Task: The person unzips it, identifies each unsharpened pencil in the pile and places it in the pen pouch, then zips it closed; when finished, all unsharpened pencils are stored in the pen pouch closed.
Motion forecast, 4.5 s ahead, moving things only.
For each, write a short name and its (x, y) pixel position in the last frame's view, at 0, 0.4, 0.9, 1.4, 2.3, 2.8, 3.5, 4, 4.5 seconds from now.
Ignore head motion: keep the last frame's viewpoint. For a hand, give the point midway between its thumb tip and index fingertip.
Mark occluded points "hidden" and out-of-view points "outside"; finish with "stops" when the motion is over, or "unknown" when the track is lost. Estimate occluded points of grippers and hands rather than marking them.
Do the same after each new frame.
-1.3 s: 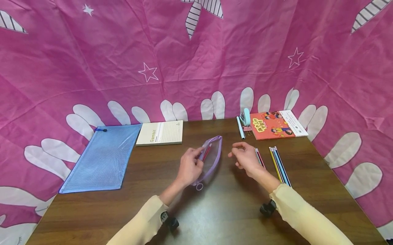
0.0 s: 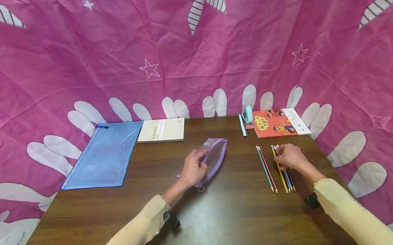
yellow unsharpened pencil: (279, 169) (279, 169) (277, 170) (277, 169) (247, 156) (232, 153) (221, 156) (215, 158) (213, 158)
right hand: (274, 157) (273, 158) (270, 158) (269, 158) (250, 146) (237, 145) (224, 152) (218, 155) (217, 154)

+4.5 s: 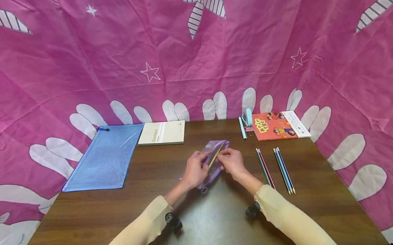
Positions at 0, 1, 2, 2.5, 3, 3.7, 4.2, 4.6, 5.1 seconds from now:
purple mesh pen pouch: (213, 163) (209, 156) (212, 162) (212, 162) (212, 162) (212, 161) (209, 160) (210, 162) (216, 162)
yellow unsharpened pencil: (213, 160) (206, 154) (207, 158) (206, 159) (207, 159) (210, 159) (207, 161) (209, 161) hidden
left hand: (206, 158) (197, 151) (202, 158) (202, 158) (202, 159) (196, 159) (182, 170) (184, 169) (185, 168)
right hand: (217, 156) (229, 152) (278, 157) unknown

